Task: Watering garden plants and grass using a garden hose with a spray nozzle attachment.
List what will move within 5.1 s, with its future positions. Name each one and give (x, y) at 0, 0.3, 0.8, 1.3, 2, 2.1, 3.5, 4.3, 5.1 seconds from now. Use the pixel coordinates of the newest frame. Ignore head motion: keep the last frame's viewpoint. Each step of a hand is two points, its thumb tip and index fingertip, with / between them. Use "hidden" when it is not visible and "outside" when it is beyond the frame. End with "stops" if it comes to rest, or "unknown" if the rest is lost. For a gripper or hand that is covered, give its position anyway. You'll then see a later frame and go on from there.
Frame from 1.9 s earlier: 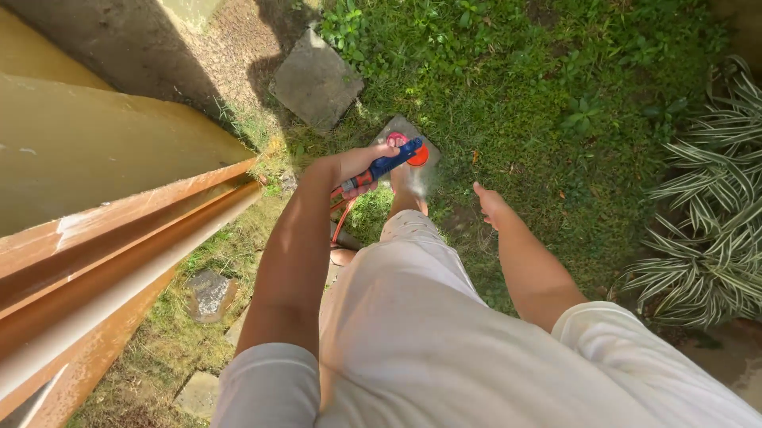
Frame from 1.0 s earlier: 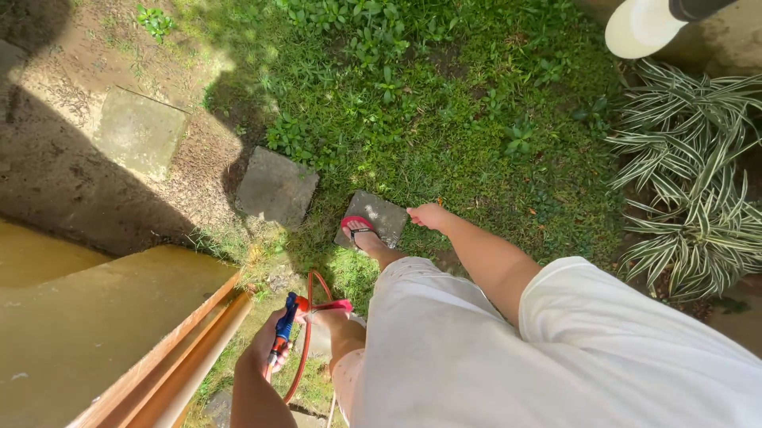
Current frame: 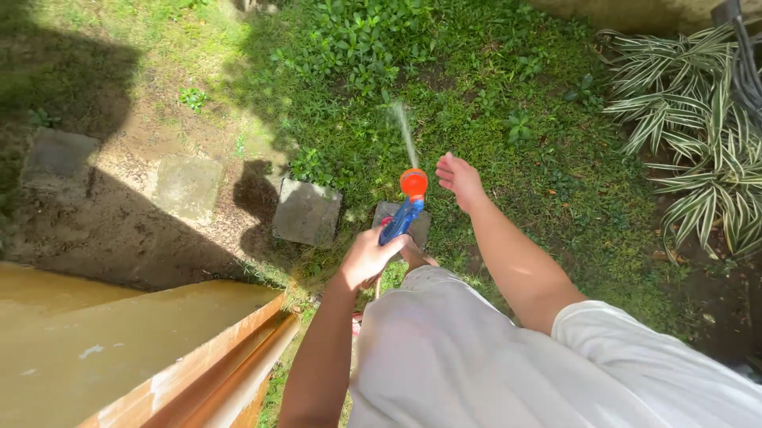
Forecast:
orange and blue spray nozzle: (405, 212) (437, 219) (370, 188) (299, 237) (257, 220) (249, 212) (130, 180) (205, 163) (167, 122)
orange garden hose: (377, 288) (383, 295) (376, 259) (349, 292) (342, 272) (336, 266) (322, 258) (328, 261) (326, 234)
left hand: (405, 239)/(400, 244) (432, 249)/(416, 251) (379, 212)/(371, 231) (313, 245)/(320, 270) (277, 230)/(295, 248) (268, 223)/(288, 240) (188, 191)/(195, 207) (254, 180)/(239, 192) (333, 271)/(340, 290)
right hand: (449, 155)/(441, 159) (457, 117)/(452, 122) (346, 134)/(337, 140) (346, 130)/(344, 137) (342, 131)/(351, 143) (345, 130)/(353, 143) (341, 130)/(341, 147) (191, 169)/(202, 189) (144, 122)/(170, 135)

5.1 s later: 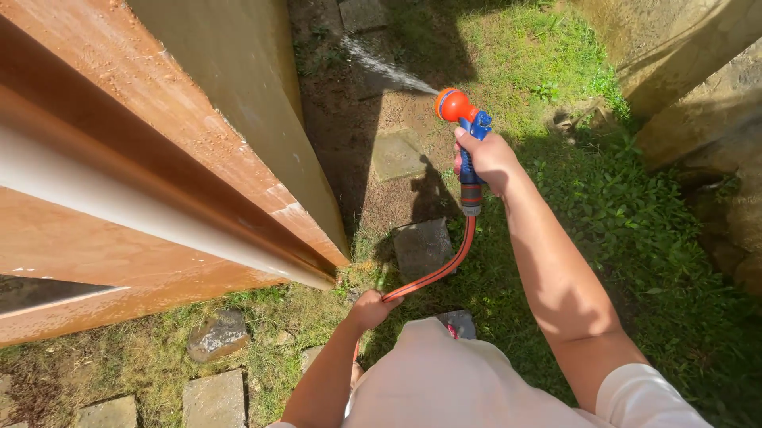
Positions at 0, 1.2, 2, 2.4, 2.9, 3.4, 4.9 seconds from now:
orange and blue spray nozzle: (469, 137) (560, 101) (546, 113) (546, 120) (516, 113) (499, 157) (490, 178)
orange garden hose: (429, 279) (441, 241) (435, 249) (431, 250) (427, 253) (432, 278) (439, 291)
left hand: (402, 300)/(387, 314) (408, 274)/(395, 289) (396, 276)/(380, 294) (392, 275)/(379, 291) (390, 277)/(378, 294) (391, 290)/(381, 300) (401, 296)/(396, 301)
right hand: (462, 125)/(460, 142) (557, 81)/(543, 102) (547, 96)/(532, 116) (540, 107)/(528, 127) (507, 103)/(499, 123) (491, 144)/(490, 163) (477, 169)/(478, 189)

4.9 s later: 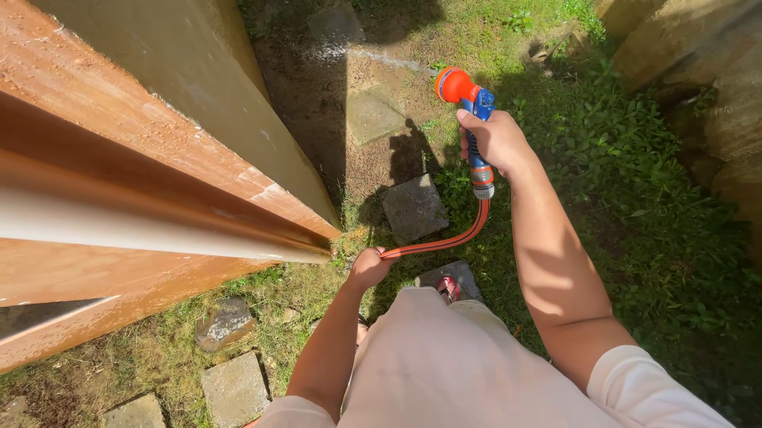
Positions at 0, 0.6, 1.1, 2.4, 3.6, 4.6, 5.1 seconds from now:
orange and blue spray nozzle: (474, 121) (444, 115) (456, 98) (519, 201) (547, 186) (550, 163) (548, 186)
orange garden hose: (435, 246) (427, 243) (422, 236) (444, 284) (456, 266) (459, 254) (473, 269)
left hand: (397, 257)/(393, 262) (391, 256)/(384, 263) (390, 253)/(381, 264) (395, 281)/(388, 281) (405, 267)/(396, 274) (412, 253)/(403, 258) (421, 262)/(415, 264)
right hand: (459, 114)/(463, 135) (427, 107)/(436, 127) (439, 96)/(445, 118) (508, 202)/(507, 204) (534, 186)/(533, 187) (535, 167)/(535, 172) (534, 188)/(533, 191)

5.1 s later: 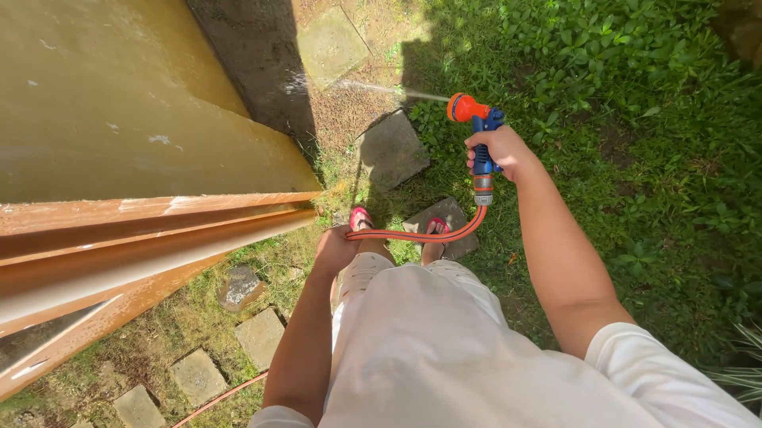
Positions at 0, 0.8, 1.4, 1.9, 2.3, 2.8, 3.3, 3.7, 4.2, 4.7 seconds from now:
orange and blue spray nozzle: (482, 137) (494, 292) (499, 241) (536, 192) (583, 133) (622, 97) (629, 127) (591, 104) (566, 59) (550, 40)
orange garden hose: (417, 237) (412, 308) (374, 263) (414, 232) (435, 150) (486, 62) (454, 136) (427, 142) (405, 138) (398, 139)
left hand: (360, 240)/(355, 242) (371, 274)/(370, 268) (326, 251)/(324, 246) (359, 220)/(352, 229) (385, 120)/(368, 137) (469, 6)/(437, 26) (390, 122)/(386, 124) (369, 127)/(362, 137) (347, 134)/(338, 148) (335, 141)/(328, 154)
right hand: (466, 141)/(467, 144) (485, 281)/(486, 283) (487, 236)/(487, 235) (529, 188)/(528, 190) (577, 127)/(575, 128) (614, 87)/(610, 88) (615, 117)/(610, 120) (583, 98)/(581, 98) (554, 59)/(553, 58) (537, 37)/(535, 38)

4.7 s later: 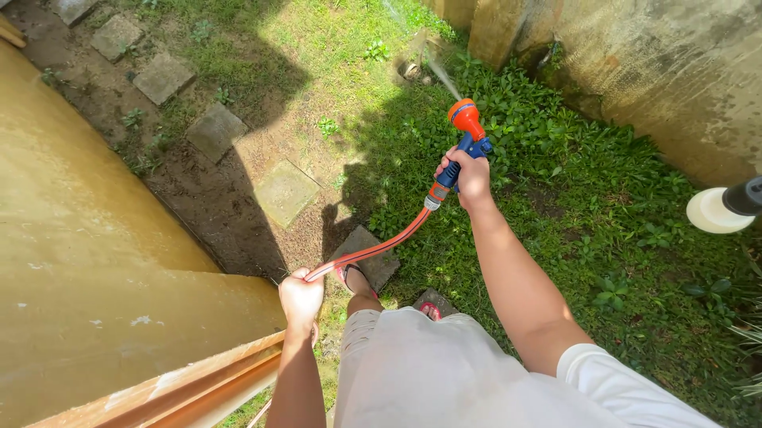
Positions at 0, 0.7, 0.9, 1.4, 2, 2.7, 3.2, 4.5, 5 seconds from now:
orange and blue spray nozzle: (462, 151) (486, 184) (495, 205) (511, 225) (496, 261) (488, 213) (485, 193) (389, 160) (449, 88)
orange garden hose: (371, 251) (384, 254) (397, 269) (408, 274) (418, 310) (394, 277) (390, 265) (301, 386) (340, 314)
left hand: (317, 268)/(314, 282) (335, 274)/(330, 288) (348, 276)/(341, 290) (357, 278)/(352, 289) (371, 292)/(365, 296) (344, 283)/(336, 294) (341, 275)/(337, 283) (358, 187)/(384, 190) (338, 338)/(336, 351)
right hand: (452, 151)/(451, 152) (475, 177)/(474, 180) (483, 202)/(484, 204) (506, 218)/(506, 220) (487, 258)/(486, 260) (480, 208)/(481, 210) (476, 190)/(476, 191) (388, 151)/(378, 144) unknown

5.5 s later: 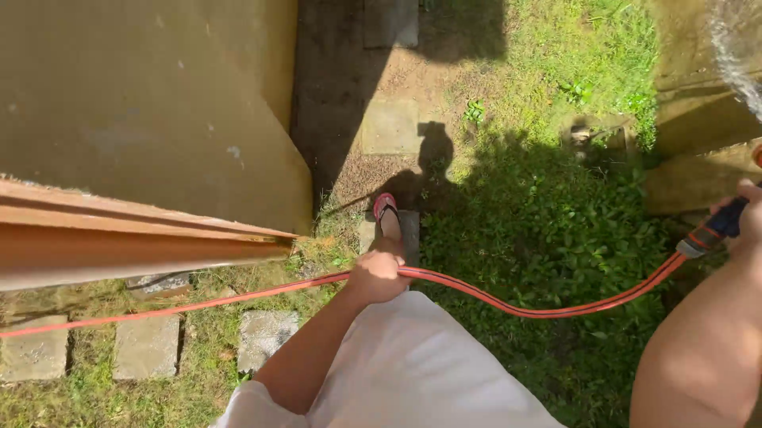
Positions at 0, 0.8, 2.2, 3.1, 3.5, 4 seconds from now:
orange and blue spray nozzle: (729, 216) (644, 66) outside outside outside outside
orange garden hose: (429, 276) outside outside outside outside outside
left hand: (409, 274)/(400, 275) outside outside outside outside outside
right hand: (743, 188)/(736, 185) (629, 62)/(628, 71) outside outside outside outside

